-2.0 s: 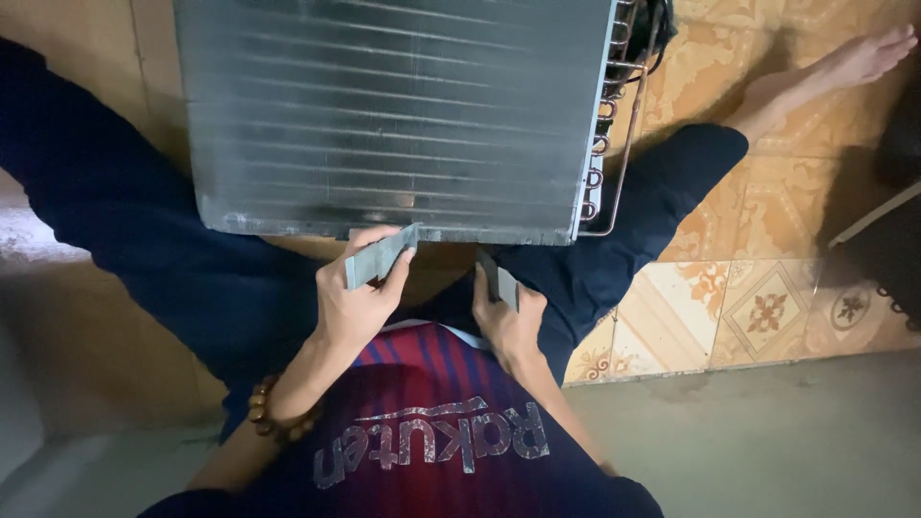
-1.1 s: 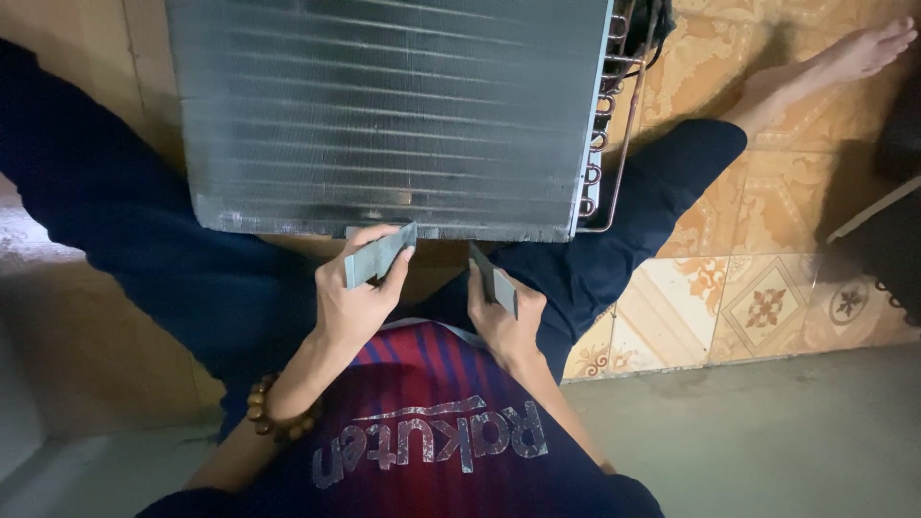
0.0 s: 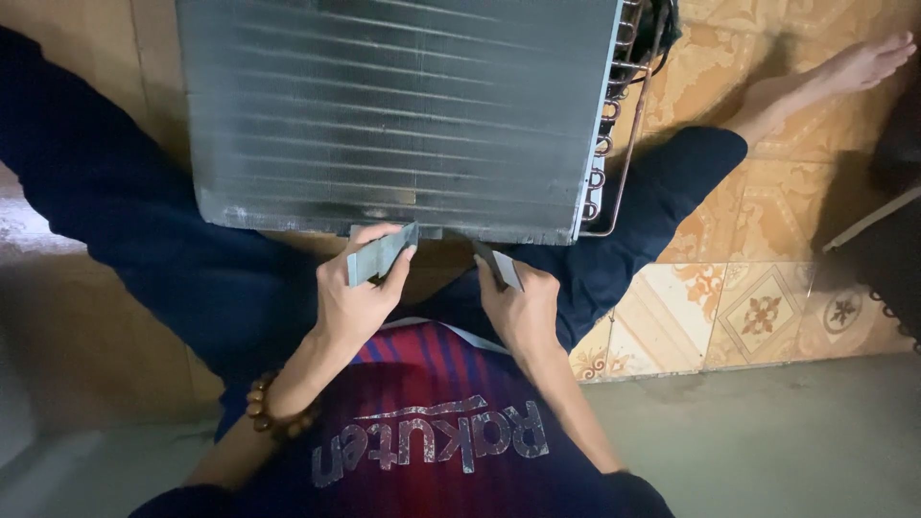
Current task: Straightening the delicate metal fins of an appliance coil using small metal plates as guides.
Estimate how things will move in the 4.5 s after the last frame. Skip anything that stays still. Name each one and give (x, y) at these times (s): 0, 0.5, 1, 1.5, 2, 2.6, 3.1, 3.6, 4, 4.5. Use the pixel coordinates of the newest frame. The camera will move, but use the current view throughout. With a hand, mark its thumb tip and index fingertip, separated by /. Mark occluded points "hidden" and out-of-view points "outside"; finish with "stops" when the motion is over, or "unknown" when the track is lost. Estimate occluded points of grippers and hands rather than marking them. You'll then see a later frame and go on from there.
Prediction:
bent gray metal plate: (498, 265) (500, 257) (499, 242) (504, 228) (504, 264) (517, 253) (515, 246) (501, 261) (493, 275) (487, 284)
right hand: (479, 258)/(491, 287) (481, 253)/(498, 294) (483, 247)/(496, 285) (488, 244)/(510, 266) (480, 262)/(491, 289) (486, 234)/(495, 245) (482, 229)/(488, 225) (475, 244)/(481, 250) (475, 247)/(473, 289) (473, 261)/(475, 307)

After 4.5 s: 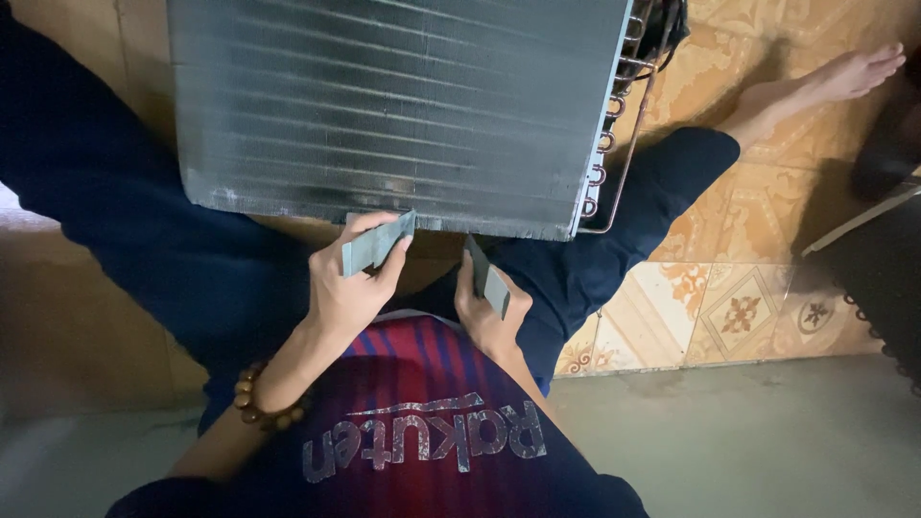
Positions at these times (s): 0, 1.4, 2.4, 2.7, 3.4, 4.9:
bent gray metal plate: (485, 276) (480, 274) (507, 271) (513, 260) (498, 262) (489, 272)
right hand: (472, 253)/(472, 299) (466, 251)/(466, 257) (484, 248)/(482, 275) (514, 264)/(499, 233) (477, 231)/(476, 254) (474, 249)/(471, 279)

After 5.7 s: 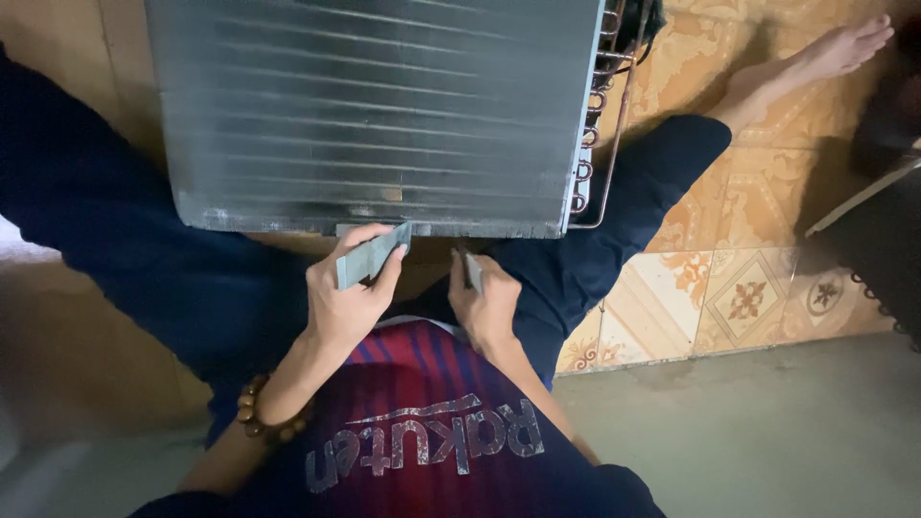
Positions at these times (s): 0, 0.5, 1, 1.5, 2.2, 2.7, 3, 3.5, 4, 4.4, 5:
bent gray metal plate: (371, 255) (369, 255) (372, 255) (415, 258) (429, 264) (432, 263) (433, 262) (418, 266) (394, 246) (363, 276) outside
bent gray metal plate: (471, 269) (474, 269) (479, 266) (472, 259) (484, 264) (483, 264) (481, 264) (503, 258) (485, 242) (528, 189) outside
left hand: (399, 248)/(393, 232) (401, 246)/(392, 229) (403, 247)/(396, 230) (444, 270)/(433, 234) (454, 281)/(439, 243) (454, 281)/(441, 240) (455, 278)/(443, 239) (448, 289)/(431, 251) (443, 271)/(441, 224) (404, 295)/(430, 216) outside
right hand: (457, 252)/(461, 276) (460, 252)/(462, 271) (465, 251)/(467, 275) (462, 249)/(465, 261) (472, 258)/(474, 305) (475, 262)/(479, 310) (469, 259)/(472, 307) (485, 261)/(483, 293) (476, 254)/(469, 248) (524, 231)/(497, 200) (547, 3)/(558, 70)

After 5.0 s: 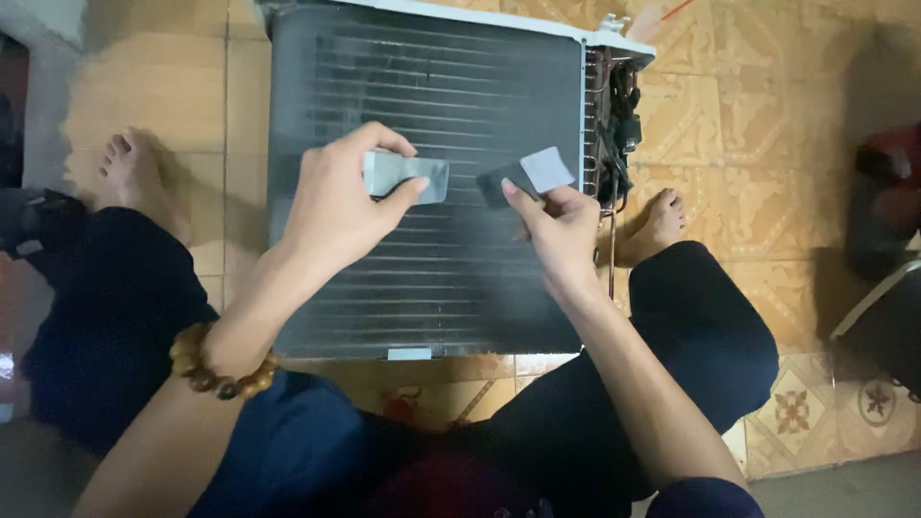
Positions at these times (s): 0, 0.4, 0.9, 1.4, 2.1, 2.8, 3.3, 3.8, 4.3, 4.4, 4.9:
bent gray metal plate: (404, 177) (413, 201) (410, 193) (415, 183) (403, 220) (410, 226) (416, 226) (416, 226) stops
bent gray metal plate: (524, 178) (502, 193) (533, 182) (529, 184) (499, 225) (476, 232) (465, 227) stops
left hand: (415, 185)/(412, 157) (425, 206)/(425, 178) (408, 203)/(407, 172) (417, 181)/(401, 153) (390, 225)/(394, 204) (405, 230)/(406, 206) (409, 228)/(411, 210) stops
right hand: (502, 184)/(516, 213) (503, 183)/(500, 200) (520, 186)/(525, 213) (525, 182)/(524, 191) (504, 241)/(501, 204) (486, 225)/(488, 216) (471, 217)/(476, 212) (470, 214)/(475, 210) stops

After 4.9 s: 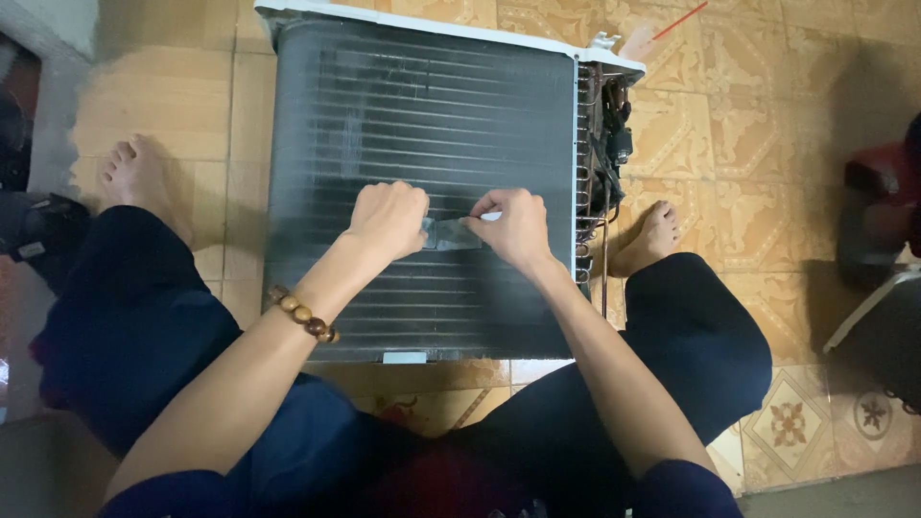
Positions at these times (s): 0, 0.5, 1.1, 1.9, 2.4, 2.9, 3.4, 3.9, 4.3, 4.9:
bent gray metal plate: (429, 233) (431, 235) (431, 235) (432, 237) (434, 239) (439, 240) (437, 235) (432, 229) (425, 224) (415, 159)
bent gray metal plate: (463, 232) (461, 232) (461, 231) (459, 231) (458, 230) (459, 227) (459, 226) (459, 225) (465, 221) (486, 171)
left hand: (416, 232)/(413, 215) (415, 229)/(411, 217) (416, 227)/(411, 213) (418, 227)/(413, 214) (416, 225)/(414, 219) (417, 219)/(417, 218) (416, 220)/(411, 219) (421, 228)/(416, 215) (420, 226)/(418, 208) (411, 203)/(413, 136)
right hand: (472, 223)/(475, 216) (471, 222)/(474, 215) (474, 222)/(474, 215) (472, 222)/(474, 213) (470, 222)/(473, 214) (468, 222)/(471, 212) (462, 218)/(463, 210) (461, 216)/(464, 211) (479, 206)/(480, 202) (488, 197)/(505, 162)

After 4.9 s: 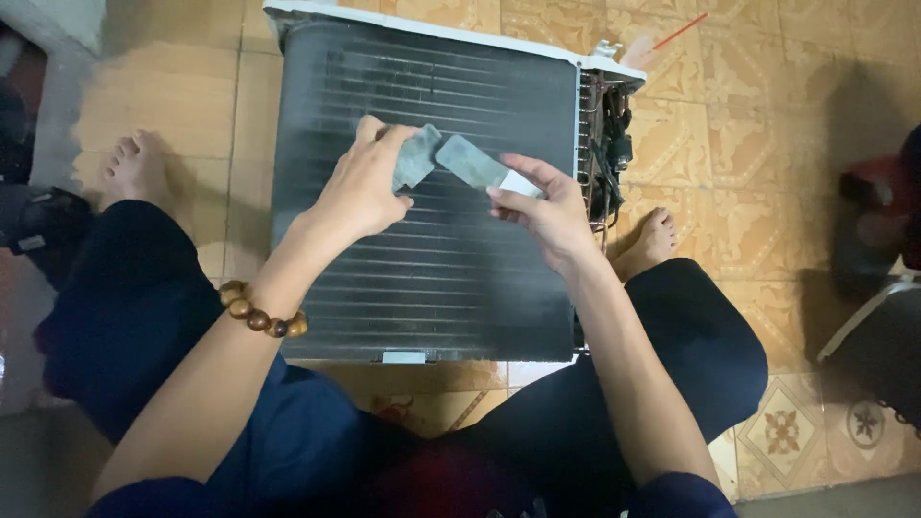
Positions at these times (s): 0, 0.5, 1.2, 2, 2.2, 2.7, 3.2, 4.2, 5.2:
bent gray metal plate: (414, 157) (427, 171) (428, 223) (441, 225) (441, 207) (398, 198) (409, 203) (410, 219) (407, 217)
bent gray metal plate: (485, 170) (528, 158) (485, 247) (474, 255) (479, 250) (506, 236) (507, 212) (507, 231) (490, 224)
left hand: (410, 200)/(413, 133) (440, 198)/(432, 146) (435, 254)/(425, 195) (444, 203)/(437, 210) (427, 191)/(423, 187) (417, 193)/(403, 182) (436, 207)/(422, 177) (454, 233)/(448, 212) (436, 231)/(434, 215)
right hand: (487, 196)/(504, 162) (539, 146)/(548, 167) (482, 236)/(476, 235) (440, 264)/(452, 255) (445, 272)/(452, 251) (503, 214)/(494, 219) (467, 236)/(489, 208) (473, 227)/(484, 214) (458, 224)/(464, 236)

